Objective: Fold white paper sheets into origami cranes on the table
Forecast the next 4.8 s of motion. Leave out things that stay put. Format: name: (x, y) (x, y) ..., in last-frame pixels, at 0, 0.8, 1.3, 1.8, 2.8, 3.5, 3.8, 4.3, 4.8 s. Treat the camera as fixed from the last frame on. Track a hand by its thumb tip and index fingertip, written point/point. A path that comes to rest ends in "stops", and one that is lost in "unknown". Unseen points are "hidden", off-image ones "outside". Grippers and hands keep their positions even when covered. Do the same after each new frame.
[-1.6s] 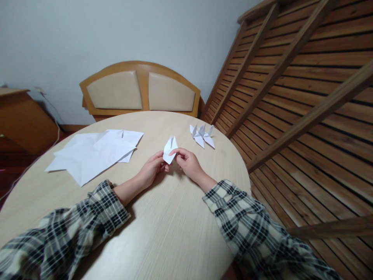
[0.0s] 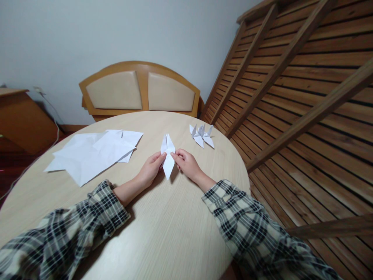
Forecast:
right hand: (170, 153)/(175, 160) (171, 154)/(176, 162) (170, 155)/(177, 162) (170, 156)/(177, 162) (171, 154)/(177, 156) (172, 154)/(173, 149) (172, 154)/(176, 148) (172, 156)/(172, 150) (172, 156)/(171, 150)

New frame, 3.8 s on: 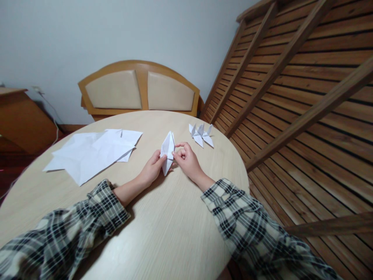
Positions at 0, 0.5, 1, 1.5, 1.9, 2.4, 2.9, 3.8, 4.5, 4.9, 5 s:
left hand: (170, 155)/(168, 156) (171, 156)/(169, 155) (169, 155)/(167, 155) (169, 155)/(167, 155) (168, 156)/(167, 155) (161, 150)/(168, 154) (166, 154)/(166, 157) (167, 155)/(168, 156) stops
right hand: (172, 154)/(175, 148) (171, 155)/(171, 149) (172, 155)/(171, 149) (172, 156)/(169, 153) (174, 158)/(168, 156) (174, 157)/(167, 156) (174, 157)/(167, 158) (170, 152)/(176, 161) stops

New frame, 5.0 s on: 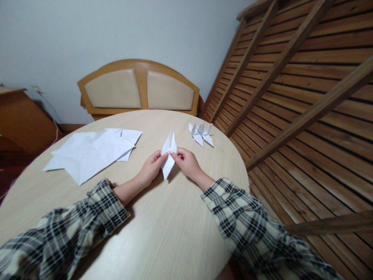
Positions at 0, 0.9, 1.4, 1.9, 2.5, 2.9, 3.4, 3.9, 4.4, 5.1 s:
white origami paper crane: (169, 155) (173, 154) (178, 160) (174, 170) stops
left hand: (169, 154)/(166, 159) (173, 158)/(171, 160) (175, 161)/(172, 165) (166, 151)/(166, 152) (167, 152)/(167, 152) (168, 156)/(167, 153) (168, 157)/(165, 153) (169, 156)/(165, 154) (167, 154)/(164, 154) (167, 154)/(166, 157)
right hand: (170, 153)/(177, 161) (176, 147)/(179, 156) (173, 147)/(174, 153) (163, 161)/(163, 165) (165, 160)/(164, 164) (165, 160)/(164, 162) (165, 157)/(164, 162) (165, 158)/(165, 162) (166, 157)/(167, 161) (165, 160)/(165, 164)

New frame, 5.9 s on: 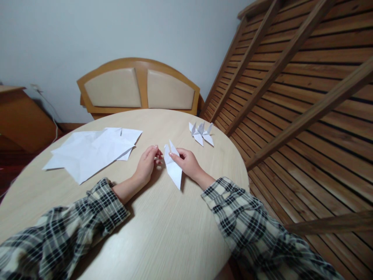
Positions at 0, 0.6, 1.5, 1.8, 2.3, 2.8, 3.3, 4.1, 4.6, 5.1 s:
white origami paper crane: (173, 165) (177, 157) (166, 147) (169, 147) (173, 152) (175, 154) (175, 155) (175, 151) (173, 150) (175, 152)
left hand: (158, 146)/(160, 155) (175, 161)/(170, 171) (161, 148)/(162, 154) (162, 149)/(163, 156) (167, 150)/(166, 160) (168, 152)/(167, 163) (168, 152)/(166, 163) (164, 149)/(165, 159) (163, 149)/(164, 159) (167, 150)/(166, 161)
right hand: (169, 154)/(170, 159) (180, 142)/(178, 151) (178, 143)/(173, 144) (181, 140)/(173, 141) (182, 141)/(170, 147) (186, 140)/(173, 148) (187, 139)/(175, 147) (188, 139)/(175, 143) stops

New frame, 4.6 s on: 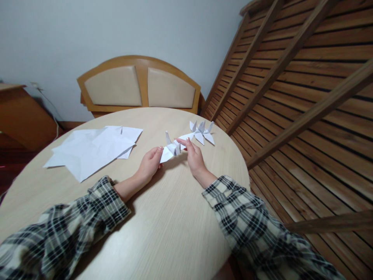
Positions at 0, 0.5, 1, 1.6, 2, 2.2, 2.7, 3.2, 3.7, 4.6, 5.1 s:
white origami paper crane: (174, 149) (176, 151) (175, 148) (181, 144) (178, 145) (173, 145) (178, 136) (185, 137) (188, 132) (192, 132) (193, 132)
left hand: (163, 147)/(164, 158) (167, 149)/(167, 159) (166, 147)/(166, 157) (165, 148)/(164, 159) (161, 146)/(160, 154) (154, 144)/(155, 153) (145, 142)/(149, 150) (147, 143)/(151, 150) (148, 142)/(153, 149) (157, 145)/(159, 153) (155, 152)/(155, 152)
right hand: (188, 137)/(175, 140) (190, 137)/(177, 142) (189, 137)/(176, 141) (196, 134)/(184, 136) (190, 138)/(193, 131) (189, 139)/(195, 132) (193, 140)/(193, 137) (196, 144)/(199, 141) (193, 139)/(194, 137) (197, 138)/(199, 132) (197, 138)/(196, 134)

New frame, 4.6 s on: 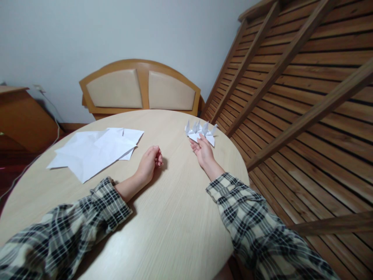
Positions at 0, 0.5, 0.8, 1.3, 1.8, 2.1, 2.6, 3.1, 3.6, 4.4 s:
creased white paper sheet: (98, 151) (98, 151) (98, 151) (100, 150) (132, 140) (162, 154) (167, 152) (172, 146) stops
left hand: (159, 147)/(160, 154) (157, 153)/(157, 153) (134, 149)/(133, 142) (125, 151)/(126, 149) (141, 150)/(151, 137) (164, 167)/(179, 156) (177, 176)/(184, 163) (150, 144)/(147, 135) (152, 148)/(152, 142) (148, 147)/(147, 144)
right hand: (197, 139)/(200, 134) (198, 139)/(197, 136) (198, 140)/(196, 137) (197, 139)/(196, 137) (191, 140)/(188, 139) (185, 139)/(180, 144) (181, 149)/(180, 144) (188, 145)/(187, 139) (188, 146)/(188, 140) (189, 150)/(189, 142)

